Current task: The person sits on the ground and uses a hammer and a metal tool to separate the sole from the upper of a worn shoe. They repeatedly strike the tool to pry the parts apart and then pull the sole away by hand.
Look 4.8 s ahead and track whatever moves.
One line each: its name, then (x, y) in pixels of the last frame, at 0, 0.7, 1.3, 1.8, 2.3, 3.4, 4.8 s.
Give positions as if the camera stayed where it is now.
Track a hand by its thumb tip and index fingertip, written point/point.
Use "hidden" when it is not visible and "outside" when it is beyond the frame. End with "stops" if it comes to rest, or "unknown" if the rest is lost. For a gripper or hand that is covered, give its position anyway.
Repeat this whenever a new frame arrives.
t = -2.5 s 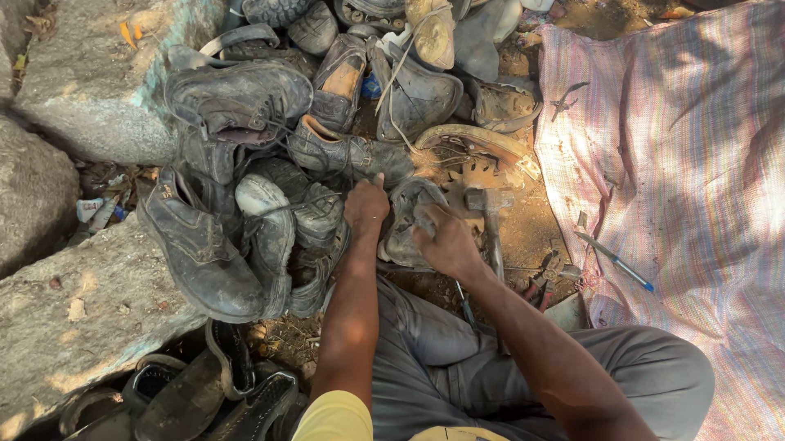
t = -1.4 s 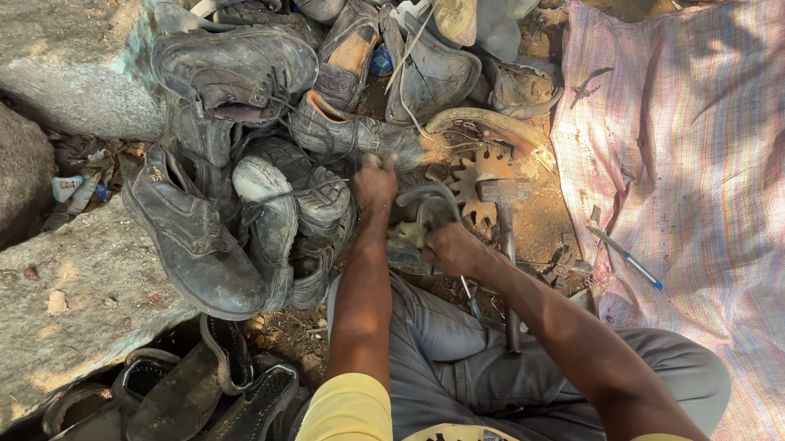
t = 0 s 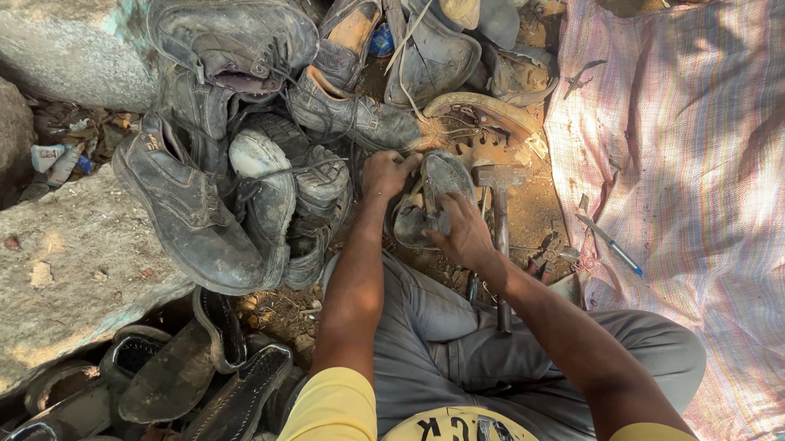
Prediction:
dark grey worn sole piece: (411, 214) (433, 182) (435, 198) (439, 179) (434, 152) (378, 190) (378, 190)
olive-grey torn leather piece: (446, 186) (453, 147) (451, 172) (536, 235) (537, 274) (549, 176) hidden
left hand: (422, 158)/(403, 170) (385, 140)/(401, 145) (414, 139)/(407, 152) (399, 125)/(397, 151) (405, 156)/(377, 167) (397, 226)/(400, 223) (447, 292)/(448, 288)
right hand: (429, 234)/(438, 199) (426, 151)/(453, 137) (461, 179)/(480, 166) (569, 224)/(572, 231) (574, 237)/(566, 233) (562, 216)/(553, 210) (575, 284)/(560, 285)

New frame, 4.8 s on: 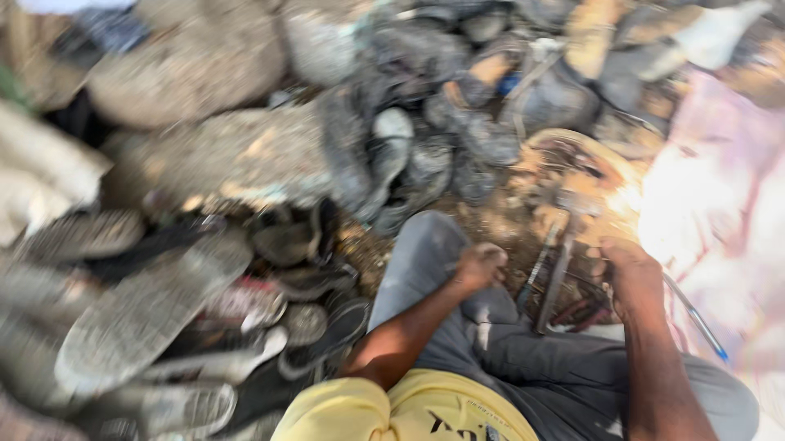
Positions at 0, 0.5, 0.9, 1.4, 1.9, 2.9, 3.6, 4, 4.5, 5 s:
metal hammer: (564, 245) (564, 245) (564, 245) (564, 245) (564, 245) (555, 251) (619, 244) (609, 252) (581, 262) (582, 256)
blue-handled screwdriver: (537, 266) (537, 266) (537, 266) (537, 266) (537, 266) (537, 266) (577, 252) (605, 243) stops
grey cracked leather shoe shell: (552, 100) (552, 100) (565, 109) (555, 108) (509, 197) (504, 197) (511, 181) (511, 181) (505, 190) (507, 192)
small tan shoe with white lace: (590, 37) (590, 37) (590, 37) (590, 37) (559, 130) (555, 115) stops
left hand: (502, 255)/(504, 256) (513, 151)/(513, 151) (549, 95)/(531, 97) (541, 87)/(530, 90) (487, 171)/(465, 174) (489, 177)/(475, 178) (587, 269)/(581, 261) (579, 206)/(577, 186) (492, 181)/(466, 158) (488, 171)/(484, 168)
right hand: (604, 249)/(594, 254) (556, 262)/(567, 253) (554, 255)/(565, 244) (547, 258)/(560, 245) (546, 272)/(557, 253) (541, 264)/(556, 272) (607, 250)/(605, 259) (603, 253)/(594, 264) (568, 262)/(574, 272) (564, 263)/(577, 272)

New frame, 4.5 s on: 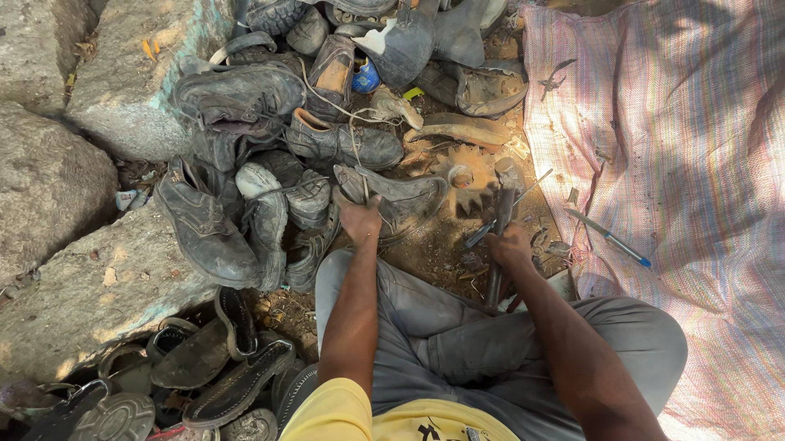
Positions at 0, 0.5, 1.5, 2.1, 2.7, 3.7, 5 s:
metal hammer: (502, 227) (500, 219) (502, 220) (499, 226) (499, 221) (525, 203) (522, 208)
grey cracked leather shoe shell: (395, 200) (397, 200) (406, 206) (406, 206) (412, 201) (434, 147) (450, 141)
small tan shoe with white lace: (396, 108) (396, 108) (404, 105) (357, 103) (350, 111) stops
left hand: (378, 197)/(341, 187) (369, 190)/(363, 189) (371, 105)/(371, 126) (266, 31)/(278, 35) (392, 183)/(382, 183) (412, 183)/(399, 152) (423, 173)/(411, 145)
right hand: (488, 236)/(499, 241) (486, 238)/(504, 238) (487, 242)/(503, 243) (485, 243)/(502, 245) (484, 242)/(500, 246) (501, 207)/(504, 217) (503, 211)/(518, 237)

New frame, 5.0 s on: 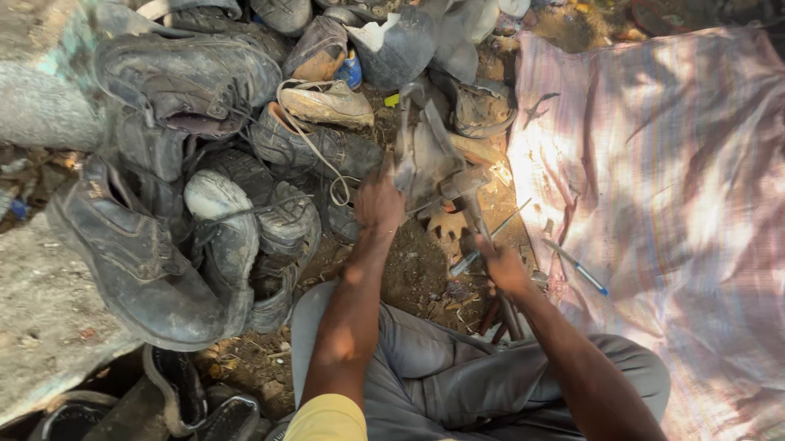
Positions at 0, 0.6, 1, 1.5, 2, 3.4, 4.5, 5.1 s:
metal hammer: (480, 227) (695, 234) (496, 210) (488, 216) (484, 241) (543, 205) (470, 232) (488, 232)
grey cracked leather shoe shell: (424, 149) (425, 151) (421, 145) (424, 148) (414, 147) (429, 150) (420, 193) (430, 170)
left hand: (393, 183)/(385, 149) (390, 183)/(384, 153) (385, 176)/(385, 148) (388, 184)/(388, 153) (383, 189)/(374, 158) (387, 185)/(387, 158) (406, 161)/(393, 141) (407, 185)/(378, 155)
right hand: (480, 237)/(487, 262) (614, 235)/(584, 206) (504, 233)/(504, 260) (491, 228)/(498, 240) (484, 247)/(486, 271) (514, 224)/(514, 225) (473, 256)/(485, 271) (490, 250)/(493, 272)

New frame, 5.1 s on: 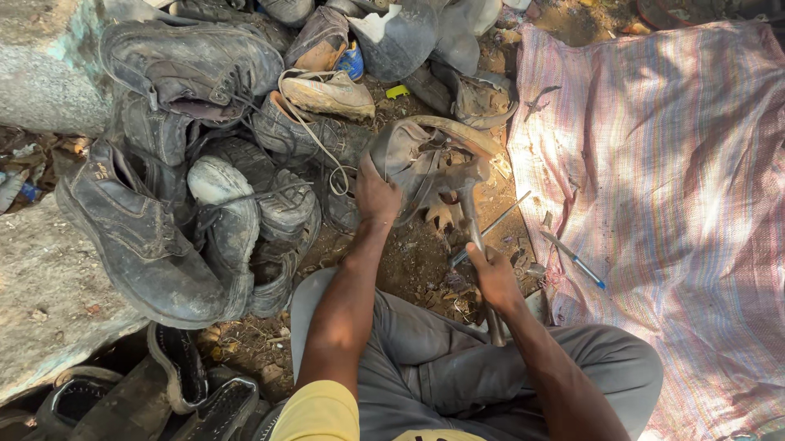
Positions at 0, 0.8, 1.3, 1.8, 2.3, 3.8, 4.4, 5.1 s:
metal hammer: (472, 227) (470, 211) (614, 204) (518, 171) (468, 231) (468, 220) (669, 206) (481, 225)
grey cracked leather shoe shell: (417, 165) (412, 162) (406, 174) (413, 169) (416, 174) (420, 162) (413, 161) (417, 143)
right hand: (474, 244)/(476, 265) (473, 222)/(477, 245) (497, 207)/(502, 203) (523, 215)/(511, 239) (464, 243)/(476, 258) (467, 239)/(479, 251) (589, 241)/(566, 235) (483, 253)/(485, 276)

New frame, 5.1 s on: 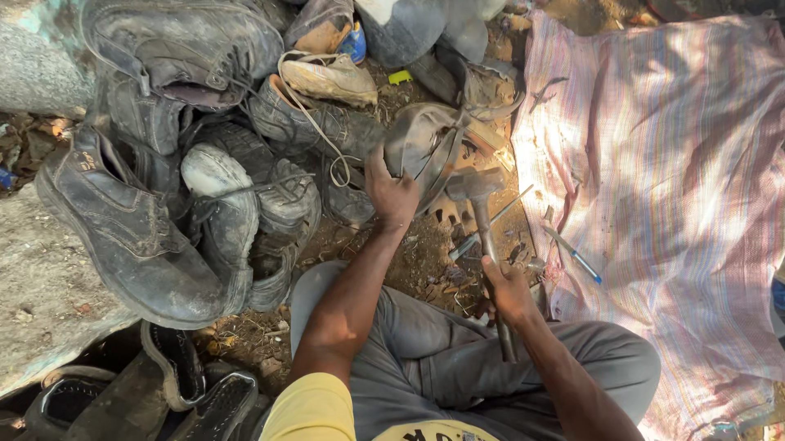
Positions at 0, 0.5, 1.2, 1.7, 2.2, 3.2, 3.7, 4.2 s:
metal hammer: (486, 235) (723, 266) (703, 198) (471, 229) (672, 264) (466, 233) (671, 186) (539, 174)
left hand: (405, 174)/(382, 148) (397, 172)/(374, 144) (396, 170)/(373, 142) (398, 176)/(377, 144) (396, 174)/(375, 145) (399, 168)/(372, 139) stops
right hand: (487, 264)/(488, 287) (658, 272)/(625, 253) (614, 246)/(585, 246) (476, 252)/(483, 267) (531, 230)/(527, 224) (469, 251)/(480, 269) (545, 235)/(542, 222) (535, 232)/(527, 249)

